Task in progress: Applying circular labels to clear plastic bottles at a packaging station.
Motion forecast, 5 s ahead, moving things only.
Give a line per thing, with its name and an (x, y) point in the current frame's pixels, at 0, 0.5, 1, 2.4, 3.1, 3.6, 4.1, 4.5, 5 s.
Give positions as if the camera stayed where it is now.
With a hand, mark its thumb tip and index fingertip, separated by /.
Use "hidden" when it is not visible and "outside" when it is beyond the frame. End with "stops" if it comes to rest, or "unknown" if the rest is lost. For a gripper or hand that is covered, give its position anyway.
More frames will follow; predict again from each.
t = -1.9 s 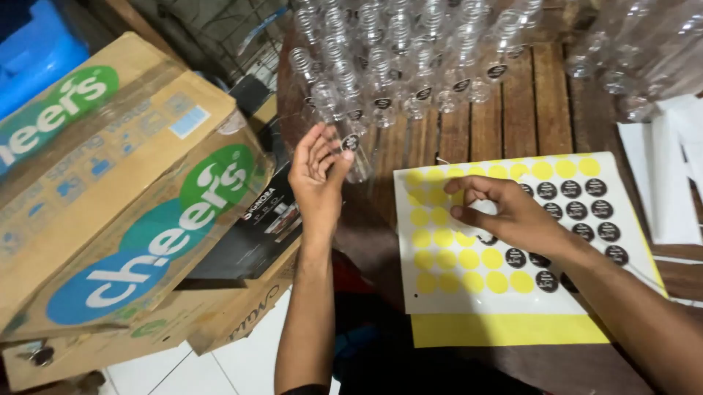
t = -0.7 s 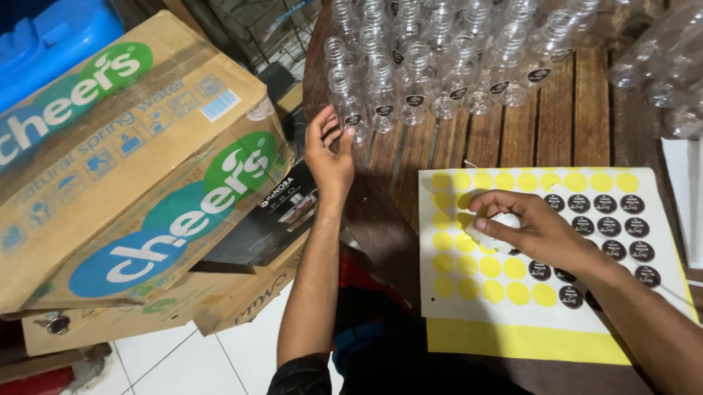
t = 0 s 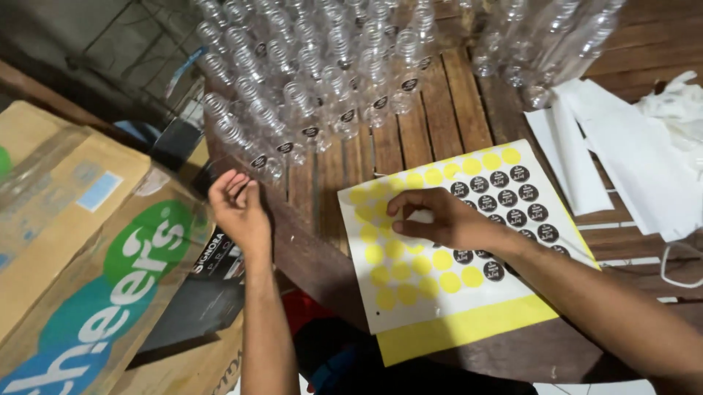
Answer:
clear plastic bottle: (557, 68) (557, 68) (580, 60) (413, 167) (406, 166) (388, 156) (292, 190) (303, 181) (303, 181)
crumpled white tissue: (415, 225) (612, 65) hidden (518, 156) (544, 183) (556, 171) stops
left hand: (256, 182)/(232, 173) (247, 184)/(237, 176) (243, 187)/(235, 179) (408, 161)/(425, 147) (395, 160)/(416, 142) (392, 176)/(372, 141) (306, 202)/(279, 173) (300, 220)/(260, 198) (361, 269)/(377, 231)
right hand: (397, 227)/(390, 219) (582, 45)/(608, 20) (585, 38)/(599, 13) (502, 155)/(482, 147) (490, 173)/(496, 181) (448, 215)/(427, 182) (445, 213)/(424, 185) (443, 194)/(426, 165) (463, 164)/(447, 158)

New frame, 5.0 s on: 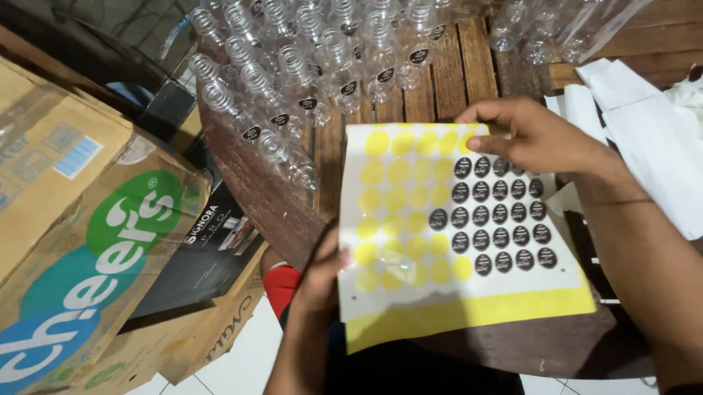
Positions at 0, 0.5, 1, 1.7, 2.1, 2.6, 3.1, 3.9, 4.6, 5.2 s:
yellow and white sheet of round labels: (453, 230) (441, 189) (424, 166) (424, 155) (426, 170) (441, 187) (452, 203) (456, 217) (446, 235) (484, 250)
round black label: hidden hidden hidden hidden hidden hidden (462, 197) (452, 199) (468, 180) (513, 151)
folded white paper towel: (573, 115) (573, 115) (573, 115) (573, 115) (573, 115) (573, 115) (573, 115) (573, 115) (573, 115) (577, 86)
left hand: (351, 254)/(371, 214) (363, 231)/(384, 201) (414, 234)/(391, 184) (427, 211)/(403, 173) (431, 216)/(403, 181) (446, 218)/(422, 180) (451, 226)/(438, 196) (452, 235)/(426, 187) (416, 259)/(398, 238) (452, 391)/(468, 353)
right hand: (469, 147)/(452, 139) (489, 118)/(474, 87) (500, 98)/(492, 74) (482, 144)/(471, 139) (442, 219)/(456, 204) (456, 225)/(483, 225) (472, 213)/(499, 214) (471, 218)/(473, 207) (483, 179)/(481, 179) (529, 153)/(523, 135)

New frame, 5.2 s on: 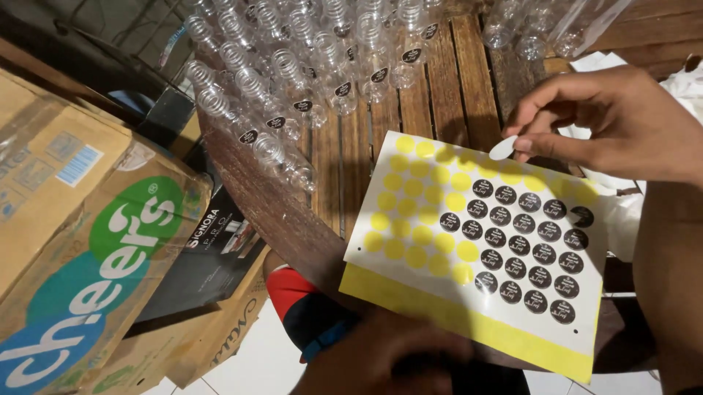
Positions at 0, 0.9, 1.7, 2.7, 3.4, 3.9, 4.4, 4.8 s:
clear plastic bottle: (286, 165) (286, 165) (286, 165) (286, 165) (286, 165) (286, 165) (284, 168) (372, 177)
yellow and white sheet of round labels: (479, 247) (464, 213) (456, 211) stops
round black label: (504, 148) (490, 141) (410, 205) (391, 197) (390, 202) (396, 192) (395, 193) (393, 205)
folded white paper towel: (578, 92) (564, 55) (552, 68) stops
left hand: (448, 388)/(464, 350) (444, 262)/(420, 210) (410, 206)/(416, 218) (379, 202)/(382, 200) (386, 206)/(384, 207) (385, 209)/(376, 199) (298, 179)/(273, 161) (355, 189)/(371, 141)
right hand: (520, 150)/(513, 132) (502, 140)/(505, 136) (423, 211)/(431, 219) (411, 203)/(422, 199) (404, 202)/(404, 178) (409, 199)/(407, 177) (409, 196)/(410, 182) (413, 207)/(428, 199)

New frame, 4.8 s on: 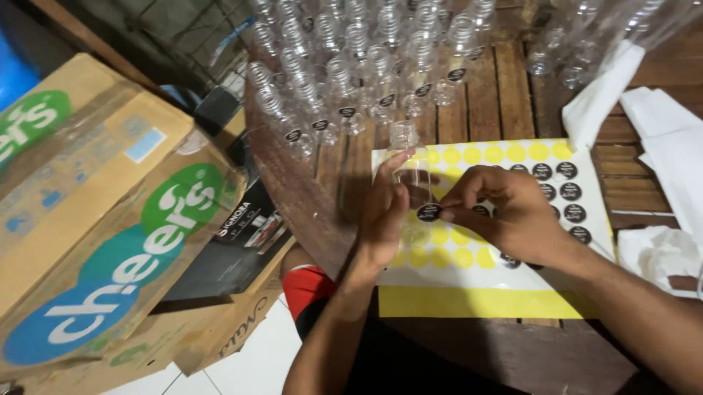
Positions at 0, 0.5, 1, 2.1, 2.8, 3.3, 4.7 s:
round black label: (428, 213) (425, 208) (425, 207) (427, 205) (431, 207) (427, 206) (424, 193)
left hand: (398, 192)/(411, 150) (394, 194)/(417, 161) (399, 199)/(414, 161) (412, 201)/(412, 160) (423, 197)/(410, 160) (412, 196)/(407, 162) (416, 196)/(393, 154)
right hand: (448, 216)/(464, 210) (441, 212)/(463, 212) (438, 213)/(460, 214) (441, 209)/(460, 210) (438, 211)/(460, 212) (435, 215)/(455, 213) (420, 236)/(430, 186)

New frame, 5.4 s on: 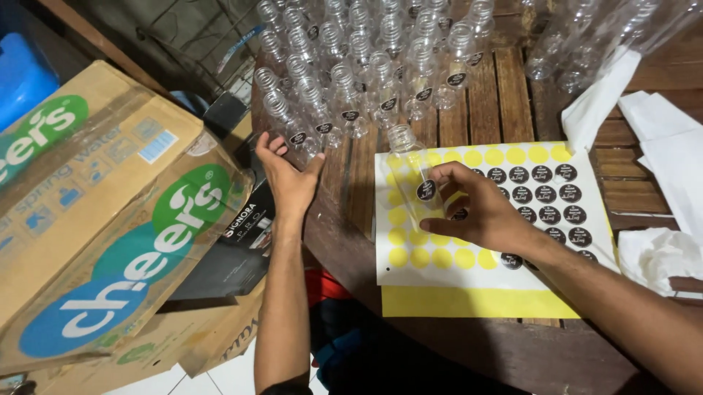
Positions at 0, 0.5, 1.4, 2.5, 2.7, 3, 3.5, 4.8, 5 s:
clear plastic bottle: (292, 127) (285, 138) (387, 169) (389, 169) (390, 168) (390, 168) (391, 168) (398, 173) (397, 172)
clear plastic bottle: (417, 179) (416, 178) (428, 161) (430, 161) (431, 162) (432, 162) (435, 162) stops
round black label: (426, 190) (426, 190) (433, 172) (435, 173) (436, 173) (436, 173) (438, 174) (435, 181) (435, 182)
left hand: (323, 160)/(266, 134) (313, 162)/(270, 147) (401, 210)/(379, 179) (401, 208)/(376, 180) (401, 208)/(376, 178) (400, 207)/(376, 178) (401, 208)/(377, 178) (409, 214)/(377, 183) (409, 213)/(377, 183)
right hand: (425, 228)/(430, 187) (425, 226)/(429, 186) (428, 209)/(439, 175) (429, 213)/(440, 173) (429, 212)/(440, 173) (429, 212)/(440, 173) (430, 214)/(441, 175) (427, 221)/(449, 181) (428, 222)/(449, 180)

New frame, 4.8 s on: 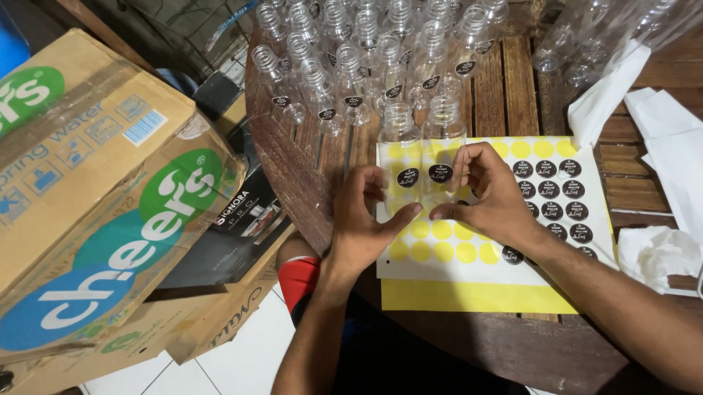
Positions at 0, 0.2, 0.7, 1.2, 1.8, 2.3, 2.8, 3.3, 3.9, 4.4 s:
clear plastic bottle: (405, 162) (404, 162) (289, 138) (291, 130) stops
clear plastic bottle: (444, 156) (444, 155) (445, 147) (441, 153) (431, 180) (431, 187) (435, 189) (432, 190) (428, 190) (433, 193)
round black label: (440, 172) (440, 173) (445, 163) (443, 170) (442, 195) (446, 201) (450, 204) stops
left hand: (415, 206)/(381, 172) (414, 205)/(381, 172) (312, 163)/(278, 142) (319, 173)/(285, 161) (418, 183)/(417, 156) (427, 192)/(413, 160) (429, 193)/(416, 164) (424, 194)/(416, 166) (424, 194)/(411, 166) (428, 197)/(416, 170)
right hand: (431, 214)/(455, 172) (432, 214)/(455, 171) (432, 205)/(453, 155) (430, 213)/(447, 165) (441, 210)/(461, 174) (444, 203)/(455, 190) (444, 209)/(456, 194) (453, 207)/(461, 186) (453, 211)/(454, 189) (457, 218)/(457, 188)

